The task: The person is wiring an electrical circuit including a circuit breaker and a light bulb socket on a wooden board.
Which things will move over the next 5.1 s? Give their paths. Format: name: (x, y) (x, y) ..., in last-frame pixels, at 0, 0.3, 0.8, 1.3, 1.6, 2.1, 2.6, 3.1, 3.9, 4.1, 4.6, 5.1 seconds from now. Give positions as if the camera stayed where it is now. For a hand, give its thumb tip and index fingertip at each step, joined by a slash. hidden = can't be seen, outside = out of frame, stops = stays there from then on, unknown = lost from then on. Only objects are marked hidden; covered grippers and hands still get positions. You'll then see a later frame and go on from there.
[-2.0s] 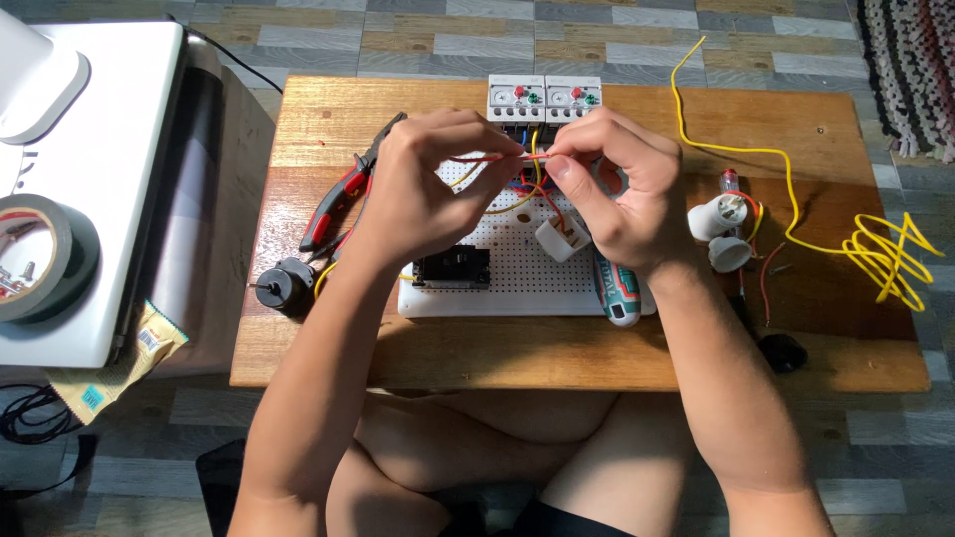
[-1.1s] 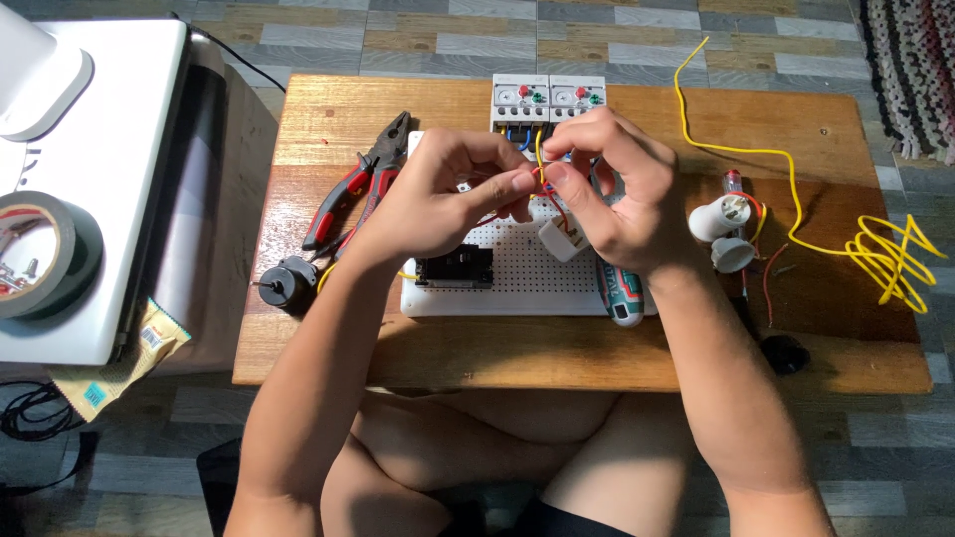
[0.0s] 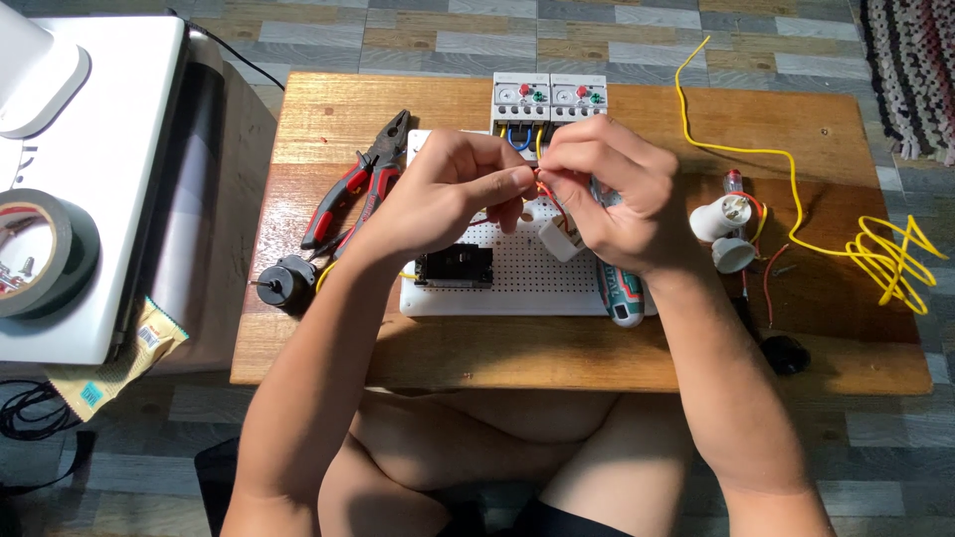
thin red wire: (480, 222) (487, 223) (500, 173) (490, 181) (485, 198) (498, 175) (487, 181) (492, 181) (483, 185) stops
left hand: (532, 179)/(532, 207) (538, 187)/(532, 206) (528, 171)/(533, 179) (538, 184)/(533, 200) (532, 193)/(528, 198) (537, 174)/(539, 186) (533, 169)/(532, 177) stops
right hand: (540, 158)/(534, 169) (546, 157)/(543, 179) (548, 160)/(544, 163) (541, 156)/(533, 174) (547, 178)/(546, 193) (545, 153)/(542, 161) (551, 160)/(551, 171) (552, 151)/(547, 169) (552, 147)/(546, 173) (552, 152)/(545, 180) (553, 149)/(552, 185) (554, 150)/(546, 175)

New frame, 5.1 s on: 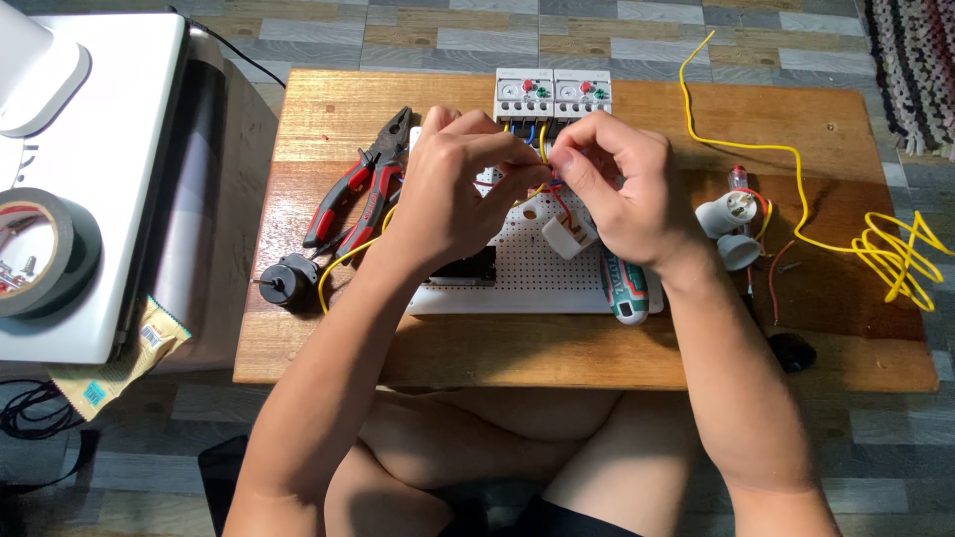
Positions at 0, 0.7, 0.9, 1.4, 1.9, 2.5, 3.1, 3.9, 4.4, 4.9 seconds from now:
green and red screwdriver: (625, 282) (625, 282) (625, 282) (625, 282) (625, 282) (590, 286) (652, 266) (812, 146) (784, 157) (777, 160)
white square plug socket: (567, 234) (567, 234) (567, 234) (567, 234) (567, 234) (548, 242) (537, 238) (511, 181) (508, 177) (502, 179)
thick red wire: (555, 175) (560, 171) (556, 170) (566, 161) (690, 192) (671, 229) stops
thin red wire: (488, 183) (496, 186) (497, 185) hidden hidden (437, 177) stops
left hand: (542, 170)/(536, 176) (549, 172)/(539, 179) (549, 174)/(542, 176) (567, 176)/(551, 135) (518, 119)/(514, 86) (566, 260)/(538, 208) (537, 265)/(547, 204) (513, 220)/(523, 145) (505, 221)/(515, 144) (513, 220)/(522, 148)
right hand: (559, 146)/(550, 172) (565, 142)/(556, 179) (561, 145)/(554, 174) (574, 151)/(574, 174) (751, 224)/(754, 232) (596, 313)/(653, 262) (653, 271)/(667, 229) outside/(921, 86) (923, 162)/(877, 127) (920, 169)/(892, 129)

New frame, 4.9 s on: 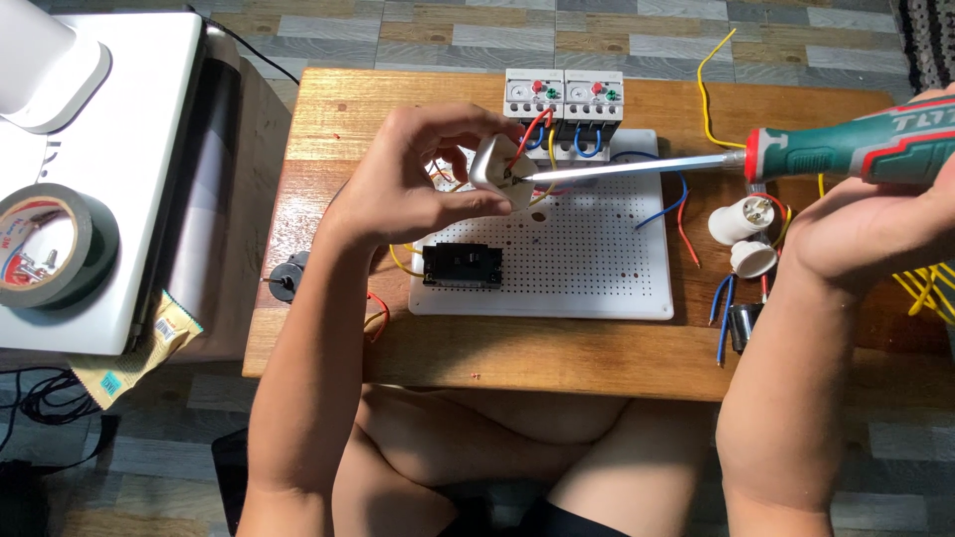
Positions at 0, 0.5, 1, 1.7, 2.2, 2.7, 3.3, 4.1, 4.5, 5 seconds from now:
green and red screwdriver: (798, 152) (806, 143) (780, 114) (784, 112) (783, 112) (765, 105) (759, 113) (764, 127) stops
white square plug socket: (501, 172) (502, 164) (490, 152) (481, 118) (480, 116) (470, 111) stops
left hand: (513, 215)/(523, 139) (508, 199)/(519, 101) (492, 164)/(514, 89) (482, 125)/(493, 59) (481, 122)/(492, 59) (475, 122)/(478, 50) (475, 124)/(479, 50) (477, 126)/(481, 47) stops
right hand: outside/(934, 120) outside/(936, 113) (939, 117)/(929, 40) (951, 139)/(906, 93) outside/(901, 100) (917, 113)/(901, 38) (841, 99)/(922, 2) (839, 118)/(916, 26) (798, 134)/(899, 32) (827, 142)/(917, 25)

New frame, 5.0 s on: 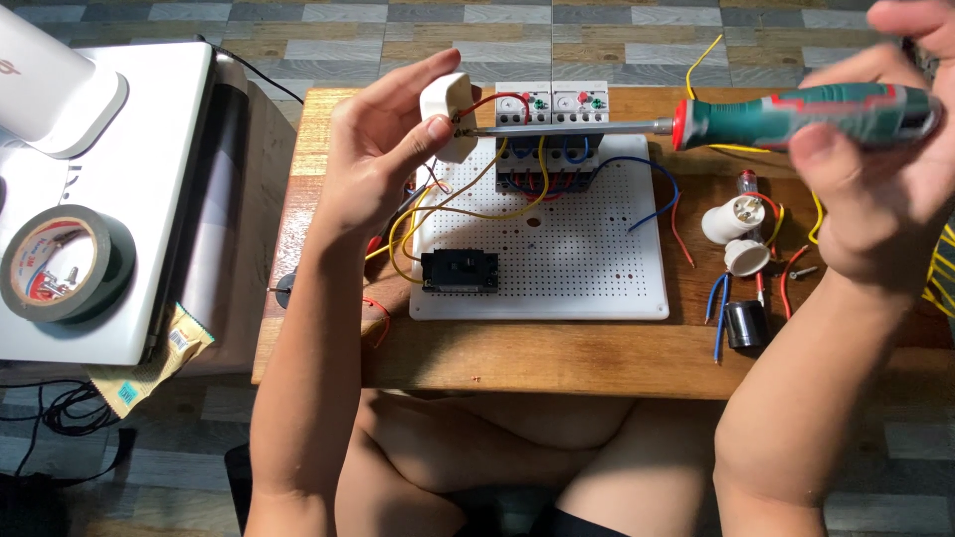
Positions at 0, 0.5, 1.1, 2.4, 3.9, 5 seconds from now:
green and red screwdriver: (728, 124) (729, 123) (724, 123) (713, 135) (729, 128) (795, 150)
left hand: (454, 131)/(455, 54) (453, 126)/(453, 54) (452, 127)/(450, 53) (451, 122)/(447, 48) (451, 125)/(449, 51) (435, 116)/(423, 35)
right hand: (808, 131)/(889, 9) (789, 153)/(897, 1) (773, 138)/(877, 27) (834, 114)/(848, 28) (761, 168)/(881, 44) (870, 149)/outside

